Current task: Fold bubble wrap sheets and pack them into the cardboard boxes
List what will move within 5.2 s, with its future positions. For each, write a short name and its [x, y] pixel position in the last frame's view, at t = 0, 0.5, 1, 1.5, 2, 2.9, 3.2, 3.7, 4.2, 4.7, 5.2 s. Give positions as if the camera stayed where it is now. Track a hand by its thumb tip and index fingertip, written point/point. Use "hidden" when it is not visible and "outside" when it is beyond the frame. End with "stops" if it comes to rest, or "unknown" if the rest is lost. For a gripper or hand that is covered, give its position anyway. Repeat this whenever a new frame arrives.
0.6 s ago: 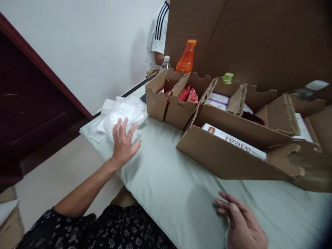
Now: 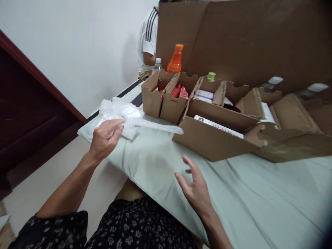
clear bubble wrap sheet: [145, 124] [172, 202] [191, 215] [185, 183] [189, 206] [182, 185] [177, 185] [179, 186] [184, 192] [190, 191] [190, 189]
left hand: [123, 127]/[128, 122] [164, 197]/[176, 206] [160, 175]/[158, 175] [159, 175]/[162, 168] [162, 169]/[165, 166] [175, 190]/[181, 175] [159, 174]/[162, 158] [168, 190]/[172, 173] [154, 197]/[162, 180] [150, 186]/[157, 182] [157, 169]/[152, 169]
right hand: [176, 172]/[180, 158] [174, 203]/[170, 187] [237, 230]/[235, 227] [217, 215]/[212, 206] [239, 211]/[231, 210] [183, 184]/[185, 168] [200, 187]/[209, 175] [186, 193]/[193, 178] outside/[232, 229] [245, 247]/[235, 242] [235, 241]/[236, 222]

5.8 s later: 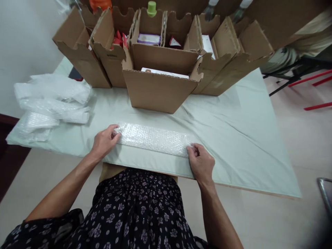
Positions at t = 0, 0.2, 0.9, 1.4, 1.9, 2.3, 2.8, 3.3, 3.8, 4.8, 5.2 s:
clear bubble wrap sheet: [154, 139] [154, 138] [153, 144] [138, 149] [124, 139] [126, 136] [129, 134] [132, 141] [133, 143] [132, 160] [140, 158]
left hand: [119, 134]/[118, 127] [118, 134]/[114, 124] [112, 132]/[113, 123] [127, 126]/[130, 121] [126, 163]/[130, 147] [125, 155]/[126, 142] [127, 154]/[128, 147] [126, 156]/[128, 150] [126, 156]/[128, 150] [133, 161]/[135, 146] [142, 169]/[148, 155]
right hand: [189, 146]/[191, 145] [190, 145]/[194, 141] [186, 152]/[189, 154] [151, 170]/[151, 155] [148, 155]/[140, 146] [137, 151]/[146, 134] [143, 160]/[133, 155] [140, 156]/[138, 149] [140, 157]/[138, 149] [147, 153]/[147, 143] [147, 158]/[147, 155]

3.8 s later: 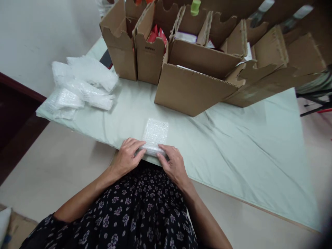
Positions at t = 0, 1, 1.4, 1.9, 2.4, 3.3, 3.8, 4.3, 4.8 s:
open cardboard box with notched flaps: [197, 82] [197, 82] [197, 82] [197, 82] [205, 79] [206, 73] [205, 83] stops
white Super Meal carton: [197, 72] [197, 72] [197, 72] [197, 72] [197, 72] [197, 72] [202, 75] [207, 77] [214, 67]
clear bubble wrap sheet: [155, 138] [156, 153] [162, 154] [205, 139] [196, 55] [220, 39] [247, 52] [245, 139] [211, 148]
left hand: [144, 149]/[147, 144] [155, 155]/[156, 141] [160, 165]/[166, 153] [169, 116]/[176, 101] [169, 76]/[175, 68] [179, 58]/[185, 59] unknown
right hand: [158, 153]/[156, 145] [171, 150]/[168, 141] [169, 155]/[168, 153] [217, 136]/[217, 135] [204, 41]/[206, 42] [231, 23]/[234, 18] [261, 39]/[264, 34] [248, 126]/[236, 127] [231, 67]/[223, 60]

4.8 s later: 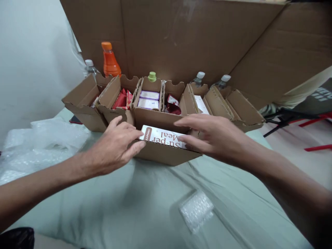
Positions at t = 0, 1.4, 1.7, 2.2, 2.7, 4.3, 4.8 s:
open cardboard box with notched flaps: [167, 145] [167, 145] [165, 150] [161, 158] [155, 149] [165, 146] [165, 146]
white Super Meal carton: [165, 137] [239, 56] [177, 136] hidden [179, 120] [168, 140] [168, 140]
clear bubble wrap sheet: [196, 211] [196, 211] [196, 211] [196, 211] [196, 211] [196, 211] [190, 215]
left hand: [142, 141]/[144, 139] [138, 155]/[125, 117] [138, 165]/[131, 108] unknown
right hand: [180, 136]/[174, 126] [291, 46]/[269, 18] [211, 142]/[196, 113] [195, 155]/[185, 126] [179, 156]/[170, 151] [205, 176]/[197, 165] [196, 210]/[199, 204]

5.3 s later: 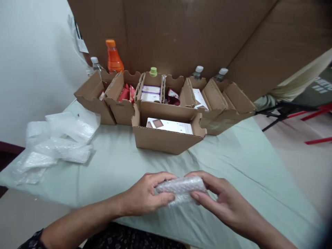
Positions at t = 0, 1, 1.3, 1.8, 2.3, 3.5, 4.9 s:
open cardboard box with notched flaps: [167, 131] [165, 131] [165, 132] [164, 128] [167, 128] [167, 153] [271, 148]
white Super Meal carton: [170, 126] [170, 126] [170, 126] [170, 126] [170, 126] [170, 157] [280, 139]
clear bubble wrap sheet: [181, 190] [145, 120] [144, 124] [143, 125] [142, 126] [130, 153] hidden
left hand: [171, 195]/[178, 179] [134, 130]/[140, 127] [135, 129]/[140, 127] [136, 127]/[142, 124] [135, 136]/[131, 118] [145, 184]/[146, 159] [260, 166]/[240, 146]
right hand: [194, 188]/[188, 182] [142, 116]/[141, 115] [140, 120]/[141, 122] [143, 123]/[142, 125] [221, 123]/[218, 123] [190, 186]/[190, 168] [310, 152]/[279, 143]

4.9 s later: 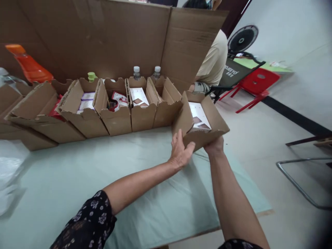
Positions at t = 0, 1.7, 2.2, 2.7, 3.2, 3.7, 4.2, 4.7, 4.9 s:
open cardboard box with notched flaps: [200, 124] [184, 101] stops
white Super Meal carton: [199, 116] [184, 101] stops
open cardboard box with notched flaps: [166, 102] [202, 163] [168, 167] [105, 132] [101, 132] stops
clear bubble wrap sheet: outside outside outside outside outside [1, 151] [12, 188] [78, 222] [97, 233]
left hand: [193, 143]/[181, 129] [151, 169]/[144, 145] [134, 184]/[132, 165] [87, 151]/[85, 139] [68, 195]/[72, 180] [67, 208]/[72, 195] [6, 215]/[39, 197] [47, 224]/[63, 210] [75, 223]/[81, 195]
right hand: [216, 121]/[202, 120] [232, 199]/[230, 186] [181, 188]/[184, 175] [126, 146]/[132, 141] [109, 177]/[113, 174] outside [26, 208]/[9, 213] [122, 235]/outside outside

